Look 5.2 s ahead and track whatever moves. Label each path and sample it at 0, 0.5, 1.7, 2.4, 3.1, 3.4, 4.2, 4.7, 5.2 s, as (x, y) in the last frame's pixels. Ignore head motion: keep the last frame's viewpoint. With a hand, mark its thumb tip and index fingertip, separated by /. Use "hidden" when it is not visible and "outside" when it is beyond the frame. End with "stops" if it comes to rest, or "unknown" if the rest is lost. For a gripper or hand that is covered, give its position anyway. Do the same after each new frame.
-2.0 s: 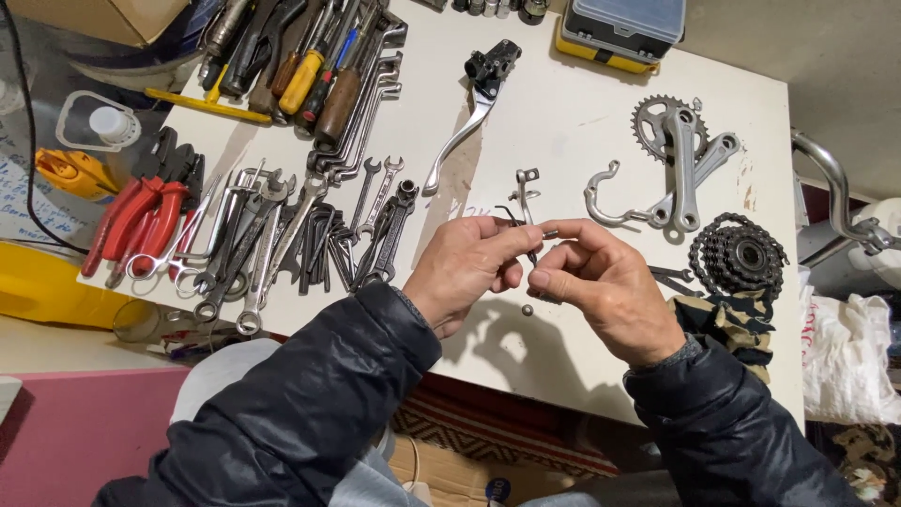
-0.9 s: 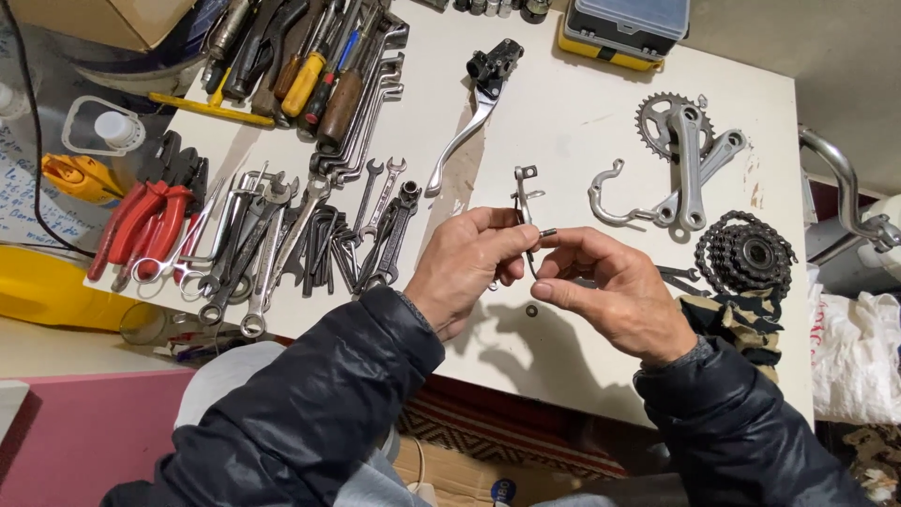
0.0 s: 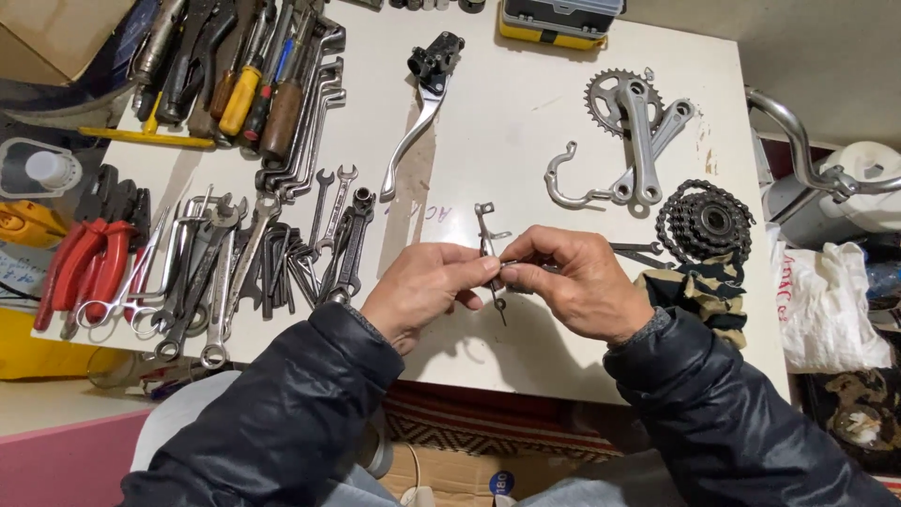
silver brake caliper arm with pivot bolt and black spring: (487, 249) (472, 229) (419, 261) (423, 253) (431, 253) stops
left hand: (499, 258)/(487, 262) (479, 241)/(471, 267) (425, 271)/(414, 292) (428, 266)/(418, 286) (434, 268)/(424, 287) stops
right hand: (503, 272)/(494, 263) (493, 257)/(488, 238) (498, 306)/(498, 302) (497, 307)/(497, 302) (497, 306)/(504, 297) (494, 305)/(504, 298) (494, 300)/(497, 293) (502, 306)/(501, 295) (502, 305)/(499, 298)

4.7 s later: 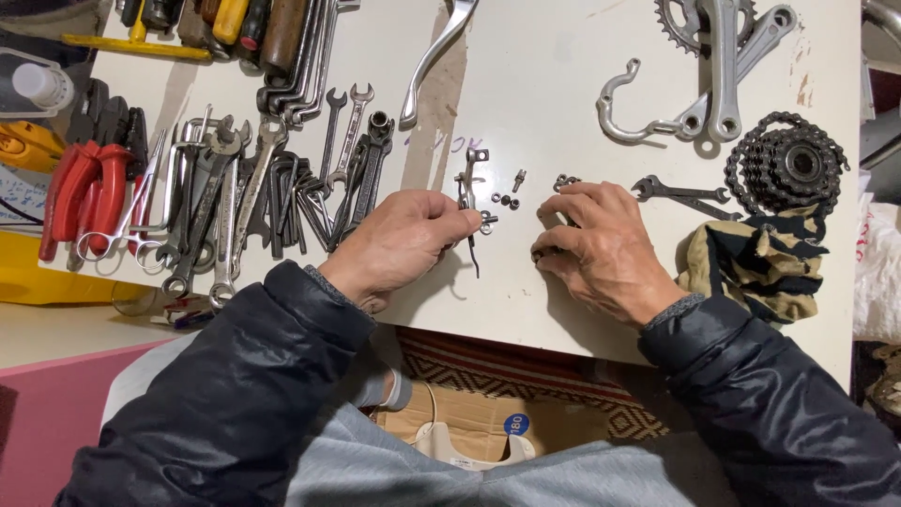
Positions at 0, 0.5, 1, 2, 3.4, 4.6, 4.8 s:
silver brake caliper arm with pivot bolt and black spring: (467, 197) (466, 197) (469, 198) (483, 197) (447, 169) (435, 158) (432, 161)
small dark washer: (536, 255) hidden hidden (503, 221) hidden hidden hidden
left hand: (474, 214)/(459, 240) (472, 214)/(457, 239) (477, 214)/(462, 238) (490, 220)/(480, 242) (461, 185)/(448, 214) (452, 177)/(434, 205) (443, 181)/(428, 206)
right hand: (539, 260)/(539, 248) (539, 258)/(536, 250) (540, 251)/(537, 234) (504, 227)/(506, 208) (593, 239)/(591, 214) (500, 234)/(490, 224) (496, 236)/(489, 229)

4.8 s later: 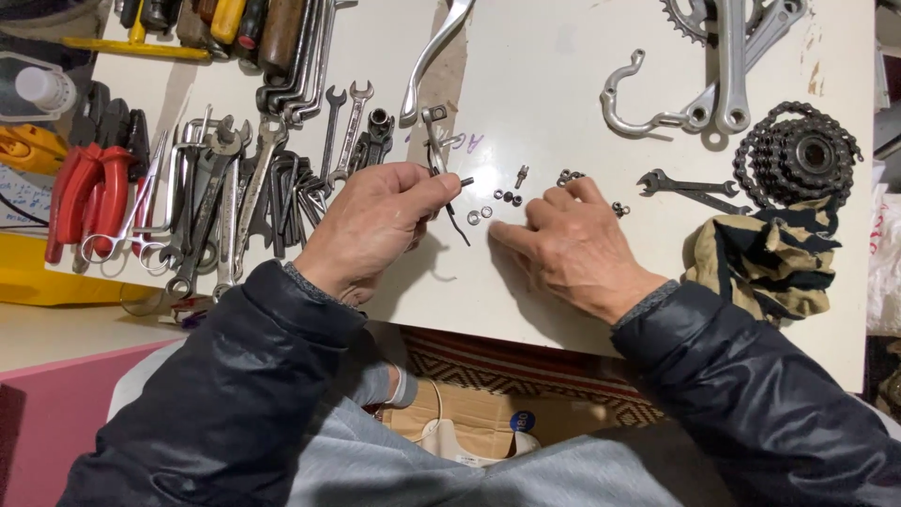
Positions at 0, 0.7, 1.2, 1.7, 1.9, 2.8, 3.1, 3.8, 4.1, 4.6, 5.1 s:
silver brake caliper arm with pivot bolt and black spring: (436, 162) (446, 166) (449, 167) (450, 170) (449, 170) (453, 172) (455, 172) (459, 173) (458, 174) (465, 177) (473, 181)
left hand: (448, 183)/(433, 208) (459, 185)/(445, 212) (462, 185)/(447, 212) (459, 187)/(442, 215) (460, 188)/(443, 214) (464, 188)/(449, 214) (467, 186)/(449, 215) (469, 190)/(454, 216) (469, 190)/(454, 219) (479, 193)/(463, 221) (485, 200)/(470, 224)
right hand: (502, 236)/(495, 229) (508, 228)/(508, 226) (531, 218)/(533, 222) (537, 214)/(541, 220) (535, 209)/(544, 222) (504, 211)/(497, 212) (496, 215)/(492, 217) (499, 219)/(499, 219) (506, 212)/(493, 215) (515, 203)/(518, 187) (504, 211)/(513, 184)

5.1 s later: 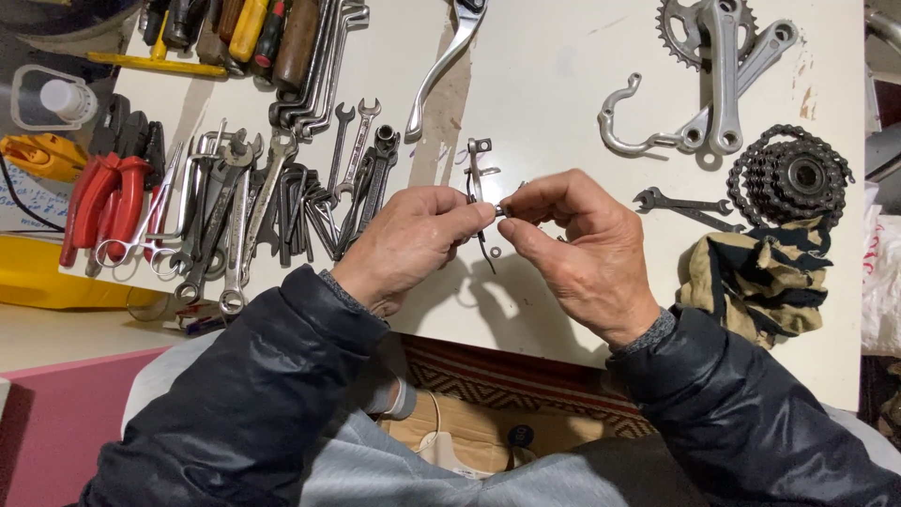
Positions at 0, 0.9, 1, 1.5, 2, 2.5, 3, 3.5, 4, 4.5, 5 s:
silver brake caliper arm with pivot bolt and black spring: (476, 192) (484, 195) (485, 197) (487, 195) (462, 175) (486, 172) (497, 168) (512, 161) (523, 163) (533, 163) (540, 162)
curved silver brake caliper arm: (608, 141) (608, 141) (608, 141) (608, 141) (608, 141) (610, 139) (603, 134) (559, 186) (552, 192) (555, 195) (562, 194)
left hand: (487, 210)/(472, 233) (493, 217)/(480, 236) (494, 218)/(483, 240) (503, 216)/(491, 235) (484, 189)/(441, 224) (504, 193)/(491, 218) (513, 186)/(493, 212) (531, 179)/(507, 205) (544, 180)/(518, 208) (554, 182)/(540, 210) (559, 176)/(547, 206)
right hand: (505, 221)/(514, 196) (506, 224)/(502, 205) (504, 228)/(498, 209) (504, 223)/(502, 203) (631, 190)/(629, 181) (666, 155)/(669, 127) (657, 154)/(653, 142) (607, 222)/(592, 206) (591, 233)/(580, 224) (596, 232)/(586, 233) (596, 241)/(576, 223)

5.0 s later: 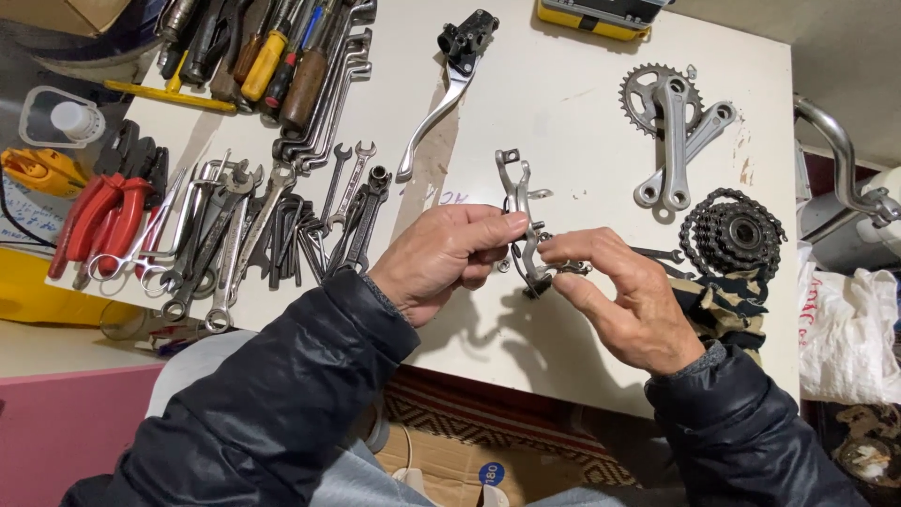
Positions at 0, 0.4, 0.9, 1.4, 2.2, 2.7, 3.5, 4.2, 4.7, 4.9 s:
silver brake caliper arm with pivot bolt and black spring: (510, 201) (517, 209) (523, 212) (531, 213) stops
curved silver brake caliper arm: (528, 230) (533, 235) (539, 236) (542, 230) (546, 236) (544, 238) (549, 237) (545, 239) stops
left hand: (526, 214)/(515, 240) (535, 224)/(517, 248) (538, 228)/(520, 251) (550, 230)/(534, 252) (554, 232)/(538, 257) (555, 236)/(538, 264) (554, 235)/(538, 259) (554, 233)/(537, 261) (549, 228)/(543, 256) (546, 233)/(533, 259)
right hand: (556, 272)/(540, 256) (528, 296)/(528, 270) (534, 293)/(527, 279) (531, 287)/(533, 274) (539, 290)/(548, 281) (540, 288)/(548, 283) (540, 299)/(543, 284) (547, 289)/(552, 290) (549, 290)/(552, 286) (548, 287)/(547, 283)

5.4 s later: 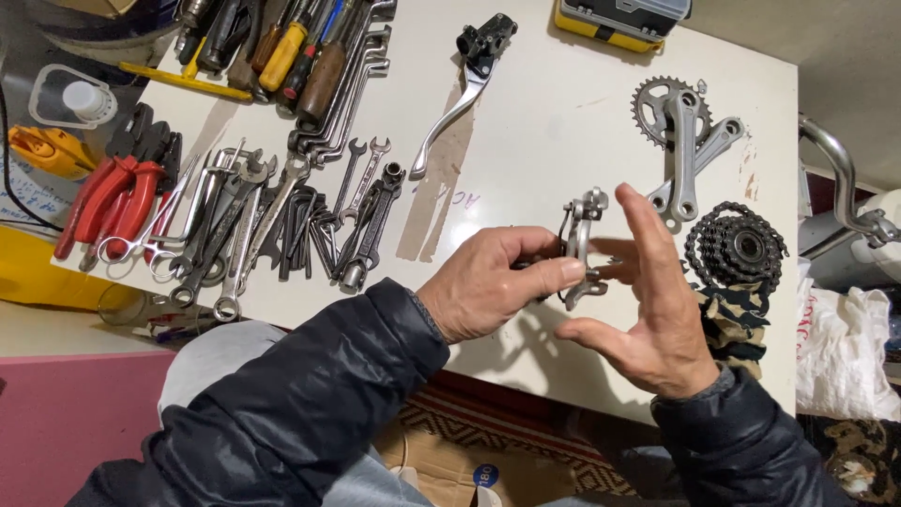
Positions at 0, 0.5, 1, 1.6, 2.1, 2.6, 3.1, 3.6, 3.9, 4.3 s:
silver brake caliper arm with pivot bolt and black spring: (572, 245) (578, 262) (585, 257) (566, 260) (568, 270) (564, 273) (559, 270) (494, 173) (454, 150) (443, 153)
curved silver brake caliper arm: (581, 259) (590, 285) (594, 282) (578, 288) (575, 299) (573, 305) (569, 300) (505, 199) (467, 177) (459, 177)
left hand: (578, 265)/(592, 264) (577, 277)/(606, 288) (585, 273)/(607, 289) (576, 283)/(594, 294) (577, 295)/(588, 315) (577, 310)/(590, 311) (576, 300)/(586, 305) (507, 191)/(500, 207) (475, 171)/(462, 180) (468, 173)/(455, 183)
right hand: (563, 334)/(630, 199) (576, 345)/(608, 229) (583, 340)/(625, 205) (598, 338)/(630, 219) (593, 346)/(618, 253) (584, 346)/(612, 258) (575, 348)/(600, 241) (581, 274)/(588, 265) (542, 265)/(545, 259) (527, 263)/(529, 260)

